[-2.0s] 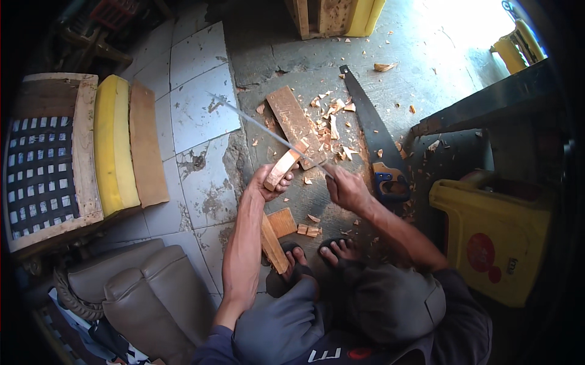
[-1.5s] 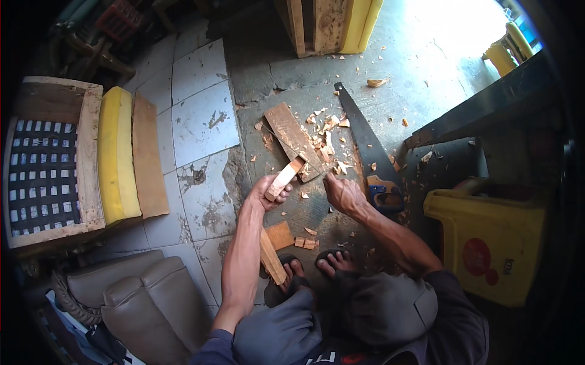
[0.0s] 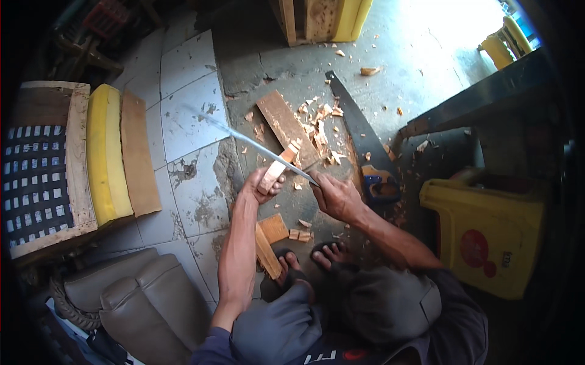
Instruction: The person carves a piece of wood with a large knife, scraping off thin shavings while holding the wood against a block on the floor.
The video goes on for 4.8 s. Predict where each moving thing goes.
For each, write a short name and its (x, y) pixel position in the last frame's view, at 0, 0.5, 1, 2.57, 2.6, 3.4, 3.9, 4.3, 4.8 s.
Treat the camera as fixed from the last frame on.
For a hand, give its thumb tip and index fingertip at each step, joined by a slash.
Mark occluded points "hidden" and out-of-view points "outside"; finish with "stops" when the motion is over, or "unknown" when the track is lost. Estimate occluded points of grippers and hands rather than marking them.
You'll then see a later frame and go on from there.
large knife with wooden handle: (265, 151) (302, 151) (283, 146) (302, 138) (316, 145) (325, 142) (321, 141) (295, 141) (310, 138)
curved carved wood piece: (277, 168) (284, 169) (283, 169) (289, 161) (290, 165) (295, 164) stops
left hand: (275, 167)/(289, 173) (281, 167)/(294, 173) (278, 171)/(291, 175) (285, 164)/(294, 168) (285, 164)/(295, 168) (290, 158)/(299, 165) stops
right hand: (319, 181)/(322, 177) (328, 176)/(333, 175) (323, 178)/(325, 173) (324, 180)/(328, 177) (327, 176)/(331, 172) (341, 165)/(345, 166) (338, 166)/(344, 165) (331, 169)/(334, 168) (338, 166)/(342, 164)

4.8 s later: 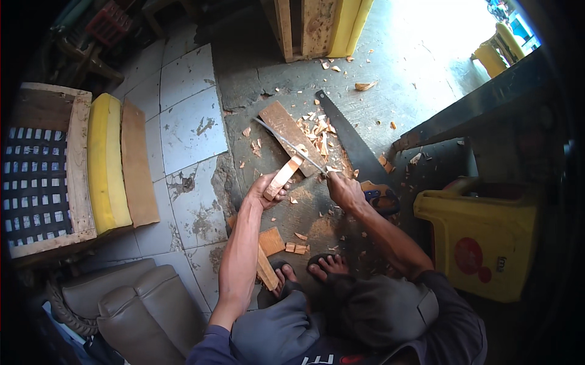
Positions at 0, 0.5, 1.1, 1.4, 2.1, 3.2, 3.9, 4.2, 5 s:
large knife with wooden handle: (300, 153) (317, 140) (318, 148) (318, 148) (318, 148) (301, 216) (274, 196) (299, 186) (325, 190)
curved carved wood piece: (284, 175) (275, 195) (261, 204) (259, 197) (266, 194) (274, 204) (270, 206) (296, 222) (300, 223)
flat rectangular wooden block: (291, 138) (291, 138) (293, 151) (285, 157) (286, 201) stops
left hand: (277, 173)/(287, 180) (247, 191)/(285, 187) (240, 205)/(266, 181) (244, 195)/(256, 179) (263, 202)/(257, 186) (274, 210)/(260, 203) (275, 213)/(260, 205) (293, 228)/(288, 216) (298, 219)/(280, 199)
right hand: (328, 180)/(331, 178) (326, 176)/(336, 154) (298, 184)/(304, 164) (290, 192)/(297, 166) (337, 190)/(349, 169) (308, 228)/(314, 218) (309, 232)/(314, 222) (319, 230)/(321, 234) (335, 218)/(343, 222)

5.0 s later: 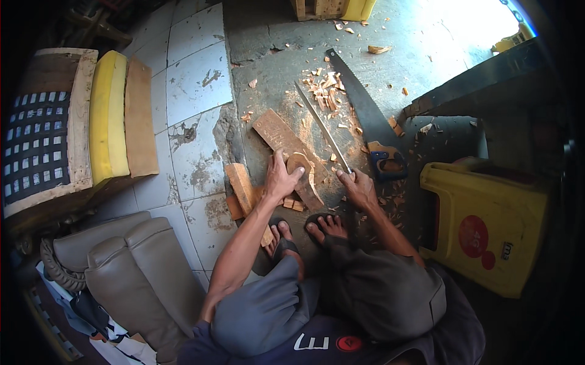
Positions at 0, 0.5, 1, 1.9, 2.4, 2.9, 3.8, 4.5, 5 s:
large knife with wooden handle: (331, 141) (331, 127) (292, 133) (273, 128) (334, 91) (300, 144) (304, 136) (342, 138) (301, 106)
curved carved wood piece: (303, 175) (299, 164) (292, 142) (291, 142) (299, 138) (306, 140) (295, 149) (283, 144) (286, 146)
left hand: (300, 170)/(283, 148) (290, 164)/(279, 152) (283, 157)/(272, 146) (285, 159)/(275, 151) (289, 156)/(278, 147) (295, 158)/(285, 149) (290, 167)/(280, 156) (281, 165)/(269, 156) (279, 169)/(271, 161)
right hand: (339, 172)/(347, 179) (343, 169)/(344, 168) (316, 168)/(318, 158) (321, 167)/(324, 166) (331, 164)/(329, 158) (332, 172)/(333, 167) (339, 174)/(340, 172) (358, 179)/(356, 175) (323, 163)/(320, 164)

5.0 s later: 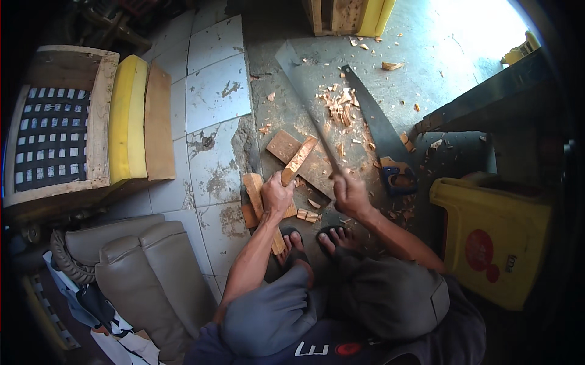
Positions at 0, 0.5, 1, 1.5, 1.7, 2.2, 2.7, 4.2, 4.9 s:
large knife with wooden handle: (315, 123) (314, 165) (304, 160) (370, 179) (368, 167) stops
curved carved wood piece: (299, 160) (298, 167) (298, 158) (292, 152) (296, 152) (301, 150) stops
hand saw with blue handle: (383, 135) (383, 135) (383, 135) (383, 135) (379, 135) (352, 160) (331, 175) (350, 197) (318, 166)
left hand: (291, 182)/(284, 173) (291, 184)/(284, 172) (293, 177)/(282, 166) (288, 165)/(282, 162) (286, 165)/(273, 154) (294, 168)/(282, 155) (289, 171)/(284, 160) (283, 171)/(282, 158) (283, 164)/(281, 154)
right hand: (335, 177)/(332, 177) (333, 191)/(329, 202) (335, 191)/(334, 181) (385, 212)/(393, 199) (396, 189)/(397, 175) (374, 219)/(380, 214) (358, 229)/(365, 227) (383, 250)/(386, 244) (356, 227)/(358, 223)

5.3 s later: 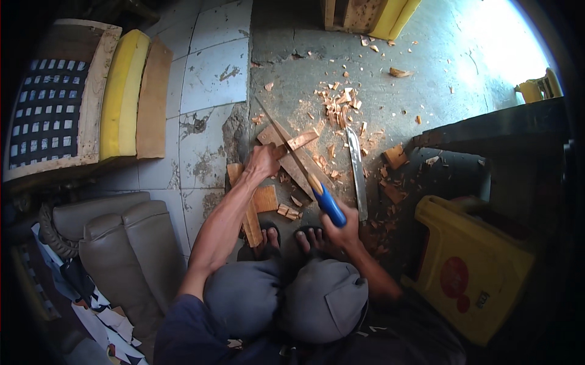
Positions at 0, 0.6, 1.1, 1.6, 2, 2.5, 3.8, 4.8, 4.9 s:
curved carved wood piece: (297, 142) (294, 144) (290, 138) (291, 140) (289, 134) (291, 140) (324, 171) (283, 142) (284, 144)
hand saw with blue handle: (298, 162) (332, 221) (328, 209) (317, 196) (330, 213) (316, 182) (324, 175) (315, 198) (320, 209)
left hand: (275, 161)/(274, 156) (271, 163)/(267, 156) (274, 163)/(262, 154) (278, 163)/(270, 153) (276, 161)/(264, 155) (276, 160)/(270, 153) (304, 187)/(303, 182) (275, 164)/(262, 162) (273, 163)/(259, 163)
right hand: (329, 219)/(334, 219) (359, 275)/(360, 265) (357, 264)/(357, 253) (349, 254)/(350, 245) (360, 271)/(359, 259) (345, 239)/(346, 229) (343, 233)/(345, 227) (348, 257)/(350, 254) (354, 270)/(355, 265)

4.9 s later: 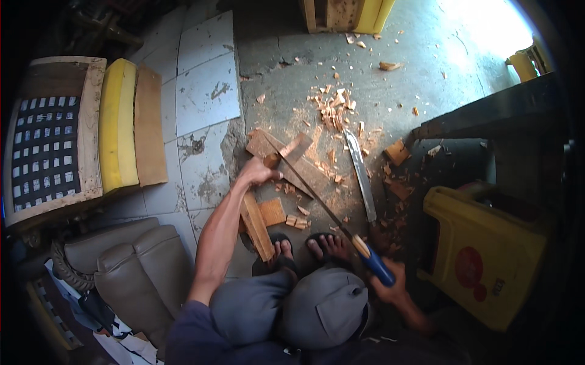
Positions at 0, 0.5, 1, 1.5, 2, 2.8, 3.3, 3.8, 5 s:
curved carved wood piece: (289, 151) (294, 148) (291, 152) (296, 157) (299, 152) (281, 145) (284, 144) (289, 142) (298, 160)
hand saw with blue handle: (331, 214) (339, 216) (335, 219) (323, 202) (309, 175) (320, 201) (306, 181) (298, 160) (397, 156)
left hand: (280, 172)/(266, 173) (288, 172)/(272, 175) (283, 176)/(267, 173) (279, 181)/(270, 176) (280, 175)/(273, 172) (264, 170)/(255, 168) (265, 168)/(258, 164) (272, 166)/(263, 161) (297, 166)/(285, 144)
right hand: (370, 272)/(371, 267) (373, 264)/(371, 253) (372, 273)/(368, 261) (359, 261)/(357, 251) (339, 226)/(340, 222) (356, 255)/(354, 245) (342, 231)/(341, 226) (326, 203)/(328, 200) (379, 236)/(389, 217)

